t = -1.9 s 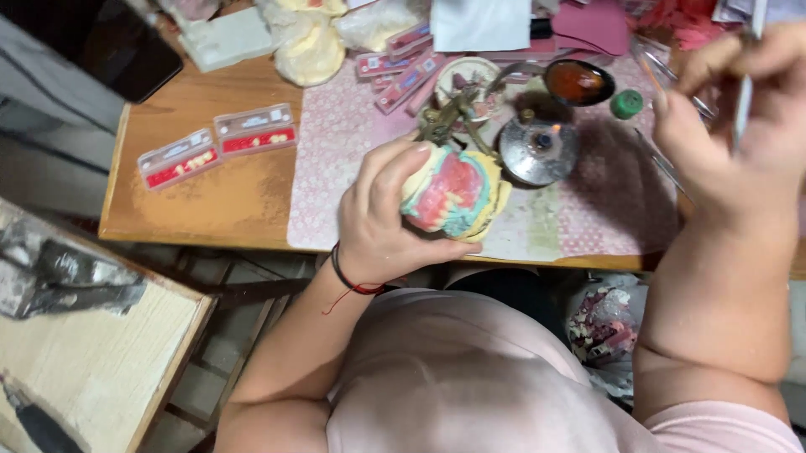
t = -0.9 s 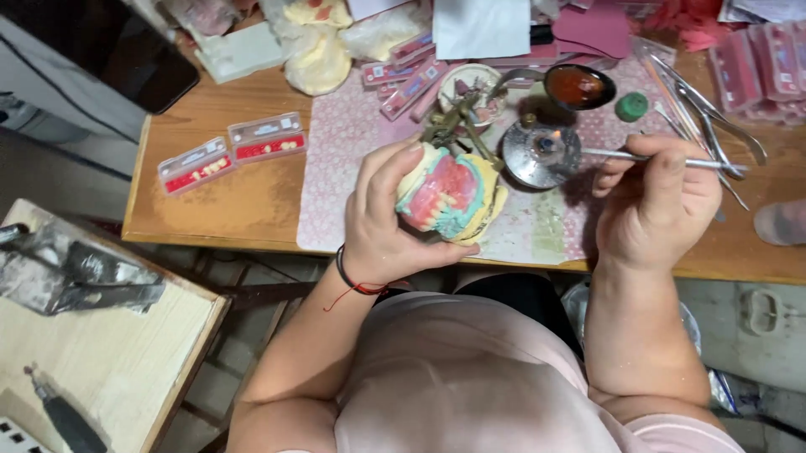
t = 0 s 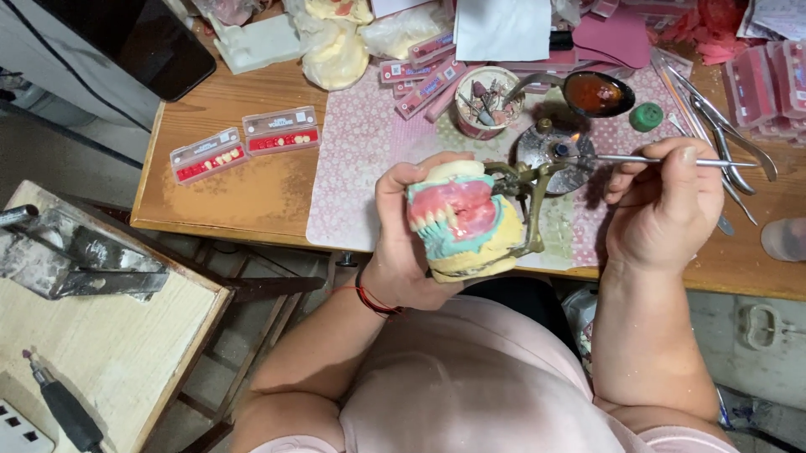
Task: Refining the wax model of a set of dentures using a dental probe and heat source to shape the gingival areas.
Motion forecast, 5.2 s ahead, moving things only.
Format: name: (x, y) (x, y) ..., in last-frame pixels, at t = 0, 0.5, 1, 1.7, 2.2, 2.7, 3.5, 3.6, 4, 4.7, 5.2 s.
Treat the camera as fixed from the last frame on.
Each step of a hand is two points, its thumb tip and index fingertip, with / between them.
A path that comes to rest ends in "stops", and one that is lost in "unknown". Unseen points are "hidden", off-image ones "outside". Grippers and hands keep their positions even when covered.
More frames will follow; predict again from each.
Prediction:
denture model on brass articulator: (466, 218) (466, 223) (463, 222) (466, 249) (469, 256) (465, 257) (458, 226) (457, 229) (453, 235) (452, 237) (461, 236)
metal wax spatula probe: (655, 160) (696, 132) (686, 136) (590, 218) (582, 220) (586, 222) (688, 129) (683, 132) (568, 211) (567, 210) (656, 154)
left hand: (473, 279)/(424, 179) (429, 256)/(440, 160) (417, 230)/(437, 154) (417, 229)/(456, 180) (416, 234)/(460, 186) (415, 239)/(457, 188) (403, 192)/(447, 162) (406, 193)/(446, 163) (391, 201)/(445, 166) (391, 205)/(443, 167) (411, 208)/(451, 168)
right hand: (688, 146)/(657, 157) (724, 122)/(694, 122) (703, 127)/(681, 126) (635, 212)/(605, 212) (614, 218)/(588, 214) (619, 218)/(595, 217) (712, 118)/(681, 119) (725, 128)/(689, 127) (607, 204)/(577, 203) (606, 204)/(577, 202) (685, 135)/(652, 149)

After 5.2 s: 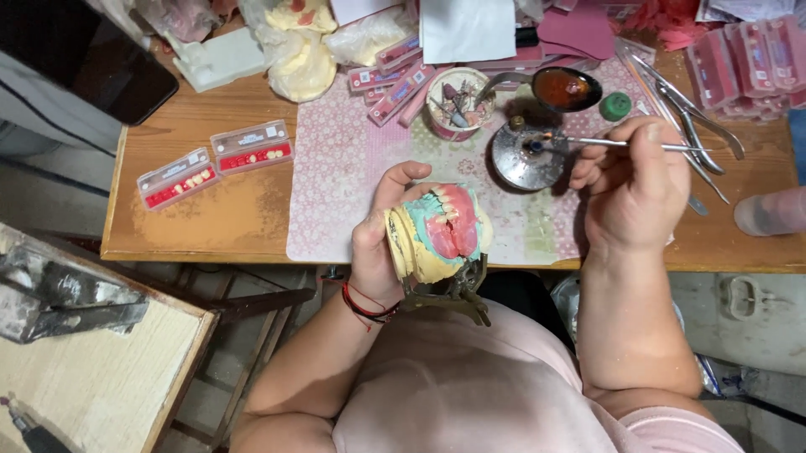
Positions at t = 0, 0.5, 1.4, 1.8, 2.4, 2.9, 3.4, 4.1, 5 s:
denture model on brass articulator: (440, 242) (453, 225) (455, 231) (452, 236) (451, 237) (452, 236) (454, 235) (454, 237) (447, 238)
metal wax spatula probe: (623, 143) (631, 143) (629, 146) (577, 204) (580, 215) (593, 214) (566, 193) (559, 209) (614, 147)
left hand: (386, 218)/(424, 174) (404, 193)/(437, 157) (411, 199)/(443, 165) (409, 205)/(443, 167) (409, 211)/(443, 168) (410, 209)/(445, 167) (413, 208)/(446, 167) (413, 211)/(446, 167) (400, 208)/(437, 168)
right hand: (649, 124)/(620, 138) (652, 125)/(625, 137) (650, 128)/(623, 140) (608, 191)/(573, 198) (597, 212)/(568, 214) (616, 214)/(580, 212) (595, 178)/(567, 188) (588, 194)/(561, 203) (651, 139)/(618, 142)

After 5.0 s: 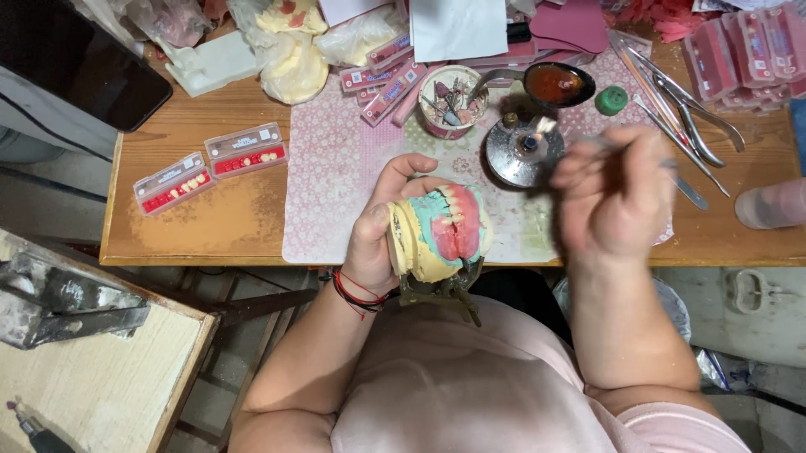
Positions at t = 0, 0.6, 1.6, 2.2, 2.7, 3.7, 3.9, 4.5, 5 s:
denture model on brass articulator: (440, 240) (426, 236) (426, 238) (427, 238) (426, 240) (422, 239) (422, 242) (423, 250) (426, 251)
metal wax spatula probe: (607, 146) (634, 121) (534, 207) (542, 216) (534, 197) (644, 115) (642, 118) (541, 196) (537, 202)
left hand: (390, 212)/(429, 170) (372, 211)/(414, 168) (363, 208)/(416, 164) (364, 212)/(415, 165) (364, 212)/(416, 164) (368, 222)/(410, 169) (367, 224)/(408, 169) (356, 223)/(412, 169) (359, 223)/(414, 167)
right hand: (644, 137)/(611, 140) (672, 110)/(631, 109) (570, 199)/(535, 202) (575, 214)/(536, 212) (577, 188)/(537, 190) (671, 104)/(634, 103) (657, 104)/(627, 104) (586, 185)/(546, 187) (572, 198)/(532, 200)

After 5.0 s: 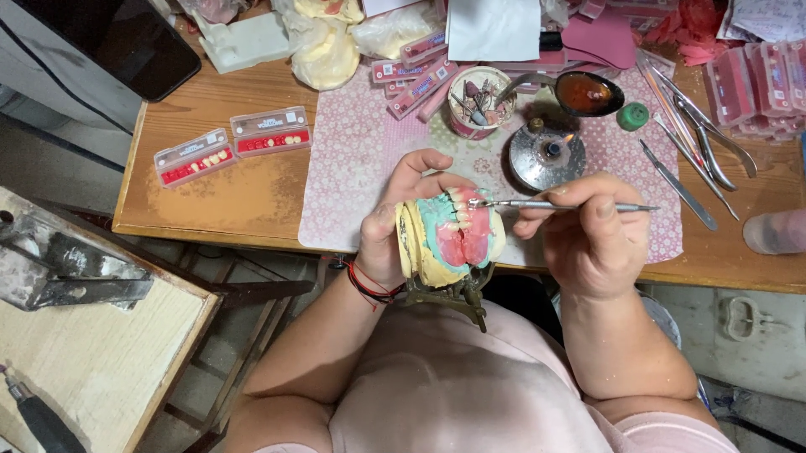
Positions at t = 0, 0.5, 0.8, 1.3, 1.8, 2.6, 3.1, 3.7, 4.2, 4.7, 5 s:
metal wax spatula probe: (564, 205) (562, 210) (562, 213) (568, 230) (561, 208) (653, 156) (679, 132) (562, 204) (570, 211) (574, 233) (561, 240)
left hand: (389, 210)/(443, 161) (388, 209)/(441, 161) (386, 210)/(439, 162) (383, 208)/(436, 161) (385, 208)/(438, 161) (398, 213)/(444, 166) stops
right hand: (601, 203)/(559, 202) (605, 207)/(562, 203) (604, 210)/(561, 207) (612, 226)/(564, 226) (602, 210)/(563, 202) (680, 141)/(643, 148) (713, 119)/(669, 121) (605, 198)/(564, 199) (616, 205)/(572, 206) (623, 240)/(569, 230) (598, 258)/(547, 236)

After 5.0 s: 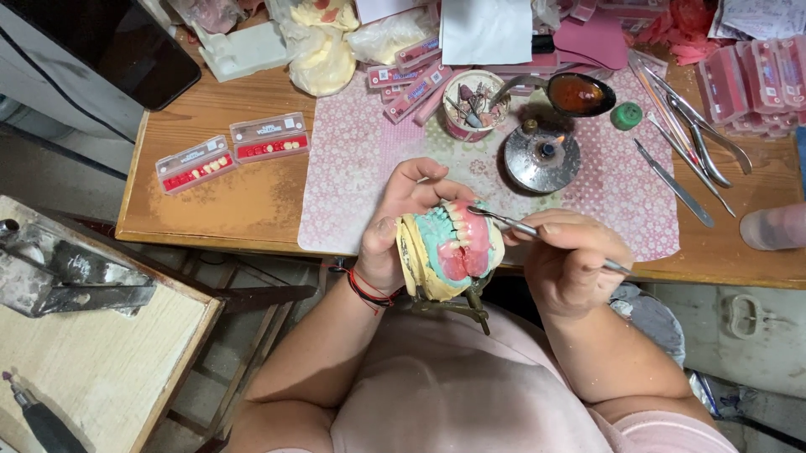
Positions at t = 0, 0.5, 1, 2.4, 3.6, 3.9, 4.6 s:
denture model on brass articulator: (450, 254) (452, 258) (455, 258) (450, 243) (394, 154) (351, 130) (376, 147)
metal wax spatula probe: (552, 240) (554, 233) (561, 226) (687, 147) (621, 185) stops
left hand: (391, 223)/(437, 170) (393, 225)/(439, 171) (397, 226)/(440, 171) (394, 222)/(421, 165) (416, 206)/(339, 117) (382, 158)/(285, 96) (400, 191)/(323, 106)
right hand: (590, 258)/(540, 237) (586, 244)/(534, 231) (592, 228)/(539, 223) (703, 132)/(687, 133) (625, 190)/(615, 180) (558, 246)/(543, 236) (421, 250)/(463, 176)

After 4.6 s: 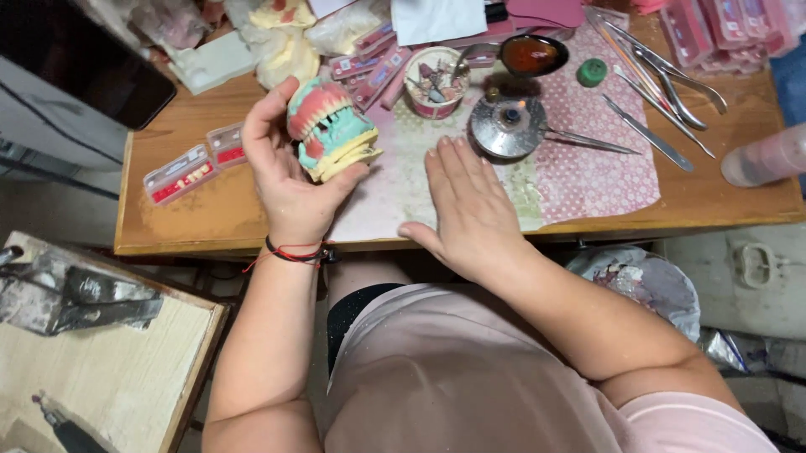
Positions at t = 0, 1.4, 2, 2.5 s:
denture model on brass articulator: (331, 131) (350, 155) (358, 169) (358, 169)
left hand: (363, 172)/(278, 99) (395, 193)/(336, 133) (483, 271)/(425, 192) (503, 332)/(492, 211)
right hand: (402, 230)/(432, 154) (668, 235)/(647, 239) (598, 244)/(547, 183) (703, 217)/(621, 161)

